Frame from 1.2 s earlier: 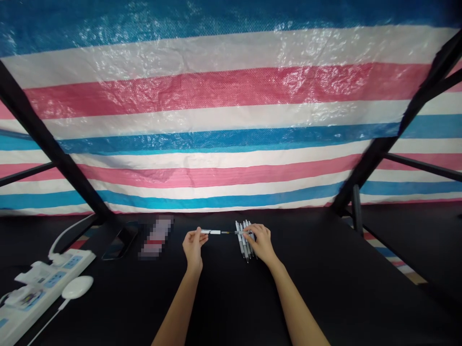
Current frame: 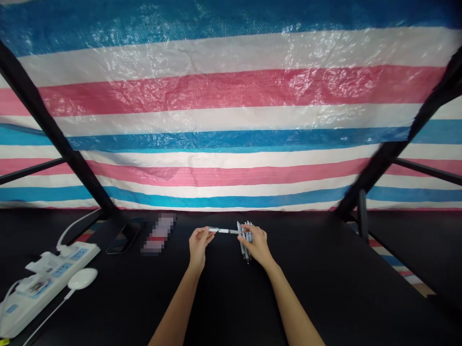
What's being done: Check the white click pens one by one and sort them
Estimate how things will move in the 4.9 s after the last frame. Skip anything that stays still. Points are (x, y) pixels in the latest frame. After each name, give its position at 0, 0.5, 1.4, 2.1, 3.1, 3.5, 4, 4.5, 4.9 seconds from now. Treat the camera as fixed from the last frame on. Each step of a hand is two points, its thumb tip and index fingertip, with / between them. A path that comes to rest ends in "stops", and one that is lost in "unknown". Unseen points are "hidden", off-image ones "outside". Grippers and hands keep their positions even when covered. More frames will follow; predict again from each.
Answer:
white click pen: (224, 231) (226, 231) (226, 230) (226, 232) (222, 237) (216, 240) (217, 238) (212, 240) (212, 240)
left hand: (209, 227)/(208, 231) (210, 227)/(208, 231) (210, 226)/(209, 230) (212, 226)/(210, 231) (216, 229)/(209, 224) (209, 227)/(205, 221) (213, 221)/(210, 214) stops
right hand: (241, 234)/(241, 230) (245, 231)/(243, 234) (243, 233)/(241, 234) (244, 233)/(243, 237) (237, 239)/(237, 244) (247, 230)/(245, 232) (255, 226)/(252, 232) stops

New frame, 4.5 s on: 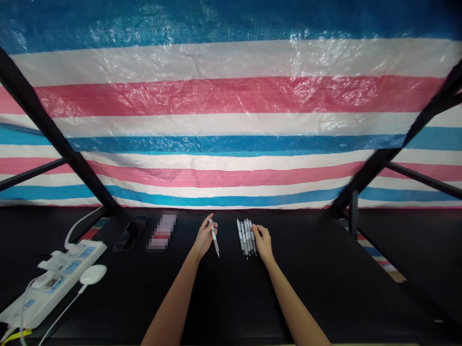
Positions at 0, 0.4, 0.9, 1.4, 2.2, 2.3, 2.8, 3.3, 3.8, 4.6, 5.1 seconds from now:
white click pen: (214, 238) (214, 239) (210, 236) (206, 235) stops
white click pen: (253, 238) (253, 238) (253, 238) (252, 236) (256, 224) (248, 228) (239, 229) (236, 230) (236, 233) (232, 231) (232, 230)
left hand: (214, 221)/(213, 214) (214, 220)/(213, 213) (214, 224)/(211, 216) (209, 227)/(209, 219) (227, 228)/(228, 219) (230, 229)/(230, 219) (228, 230)/(229, 226) (224, 230)/(226, 232) (225, 230)/(224, 240) (216, 225)/(215, 240) (217, 225)/(216, 239)
right hand: (254, 225)/(250, 231) (253, 226)/(251, 232) (257, 232)/(254, 235) (254, 237)/(254, 238) (261, 228)/(259, 230) (257, 228)/(253, 230) (251, 224)/(254, 238) (248, 224)/(253, 236) (249, 228)/(252, 242) (246, 226)/(246, 236) (251, 228)/(248, 222)

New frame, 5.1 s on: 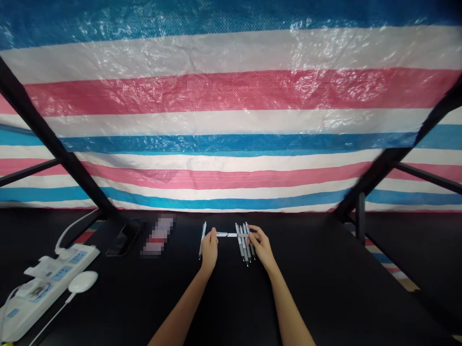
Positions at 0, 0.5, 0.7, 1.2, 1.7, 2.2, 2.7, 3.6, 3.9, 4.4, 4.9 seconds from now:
right hand: (251, 232)/(248, 226) (249, 233)/(244, 233) (248, 236)/(245, 235) (260, 234)/(256, 233) (263, 234)/(259, 234) (261, 234)/(256, 234) (260, 234)/(256, 233) (246, 239)/(244, 238) (249, 237)/(246, 228) (252, 237)/(249, 239) (250, 239)/(249, 240)

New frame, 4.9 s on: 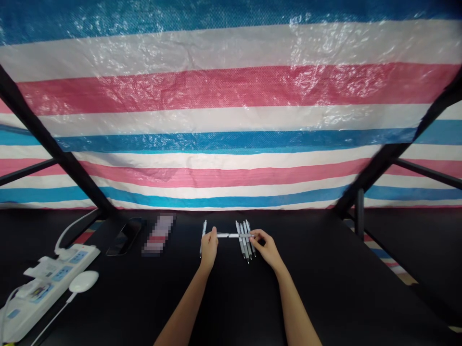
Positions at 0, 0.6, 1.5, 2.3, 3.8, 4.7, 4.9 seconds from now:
left hand: (216, 227)/(212, 244) (216, 227)/(213, 244) (214, 226)/(212, 244) (231, 223)/(224, 212) (231, 225)/(225, 215) stops
right hand: (251, 236)/(249, 237) (251, 235)/(249, 239) (249, 235)/(251, 249) (255, 231)/(253, 241) (262, 227)/(256, 237) stops

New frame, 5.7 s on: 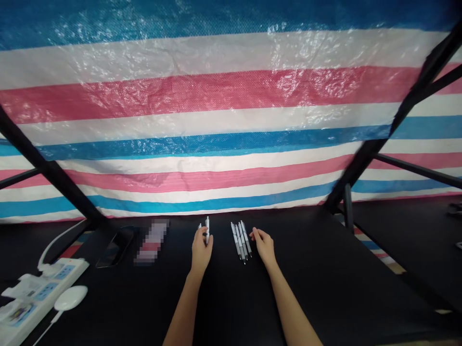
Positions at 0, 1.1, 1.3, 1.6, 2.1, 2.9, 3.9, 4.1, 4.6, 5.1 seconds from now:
white click pen: (247, 239) (246, 237) (246, 237) (251, 236) (251, 226) (234, 240) (233, 243) (234, 244) (229, 237) (228, 238)
left hand: (211, 235)/(210, 230) (202, 237)/(205, 232) (202, 237)/(204, 233) (203, 233)/(202, 231) (202, 235)/(202, 231) (222, 240)/(227, 237) (226, 243)/(229, 239) (225, 242)/(226, 246) (214, 235)/(216, 242) (214, 235)/(216, 240)
right hand: (254, 227)/(251, 238) (247, 237)/(247, 237) (249, 237)/(249, 239) (253, 236)/(253, 241) (255, 230)/(253, 231) (246, 231)/(249, 249) (243, 234)/(249, 251) (242, 234)/(247, 252) (248, 230)/(247, 244) (244, 235)/(244, 221)

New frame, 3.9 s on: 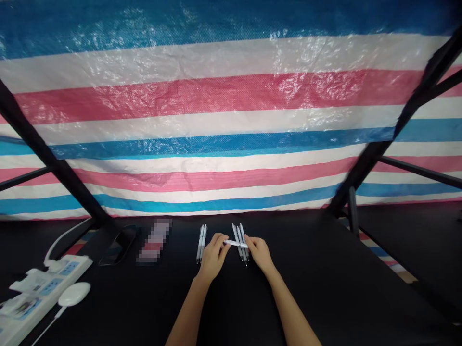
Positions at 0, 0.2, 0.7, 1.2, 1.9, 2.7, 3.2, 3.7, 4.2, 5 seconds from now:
white click pen: (235, 243) (235, 244) (230, 237) (230, 238) (227, 240) (221, 235) (219, 234) (222, 236) stops
left hand: (228, 243)/(230, 240) (226, 242)/(228, 246) (216, 235)/(217, 242) (215, 235)/(218, 241) (217, 235)/(219, 245) (205, 232)/(209, 239) (203, 231)/(206, 238) (207, 233)/(210, 239) stops
right hand: (245, 235)/(250, 253) (243, 235)/(249, 254) (250, 231)/(249, 245) (246, 236)/(246, 222) (244, 239)/(240, 237) (257, 233)/(253, 234) (260, 232)/(256, 233) (256, 233)/(252, 234) (242, 241)/(237, 238) (241, 239)/(241, 232)

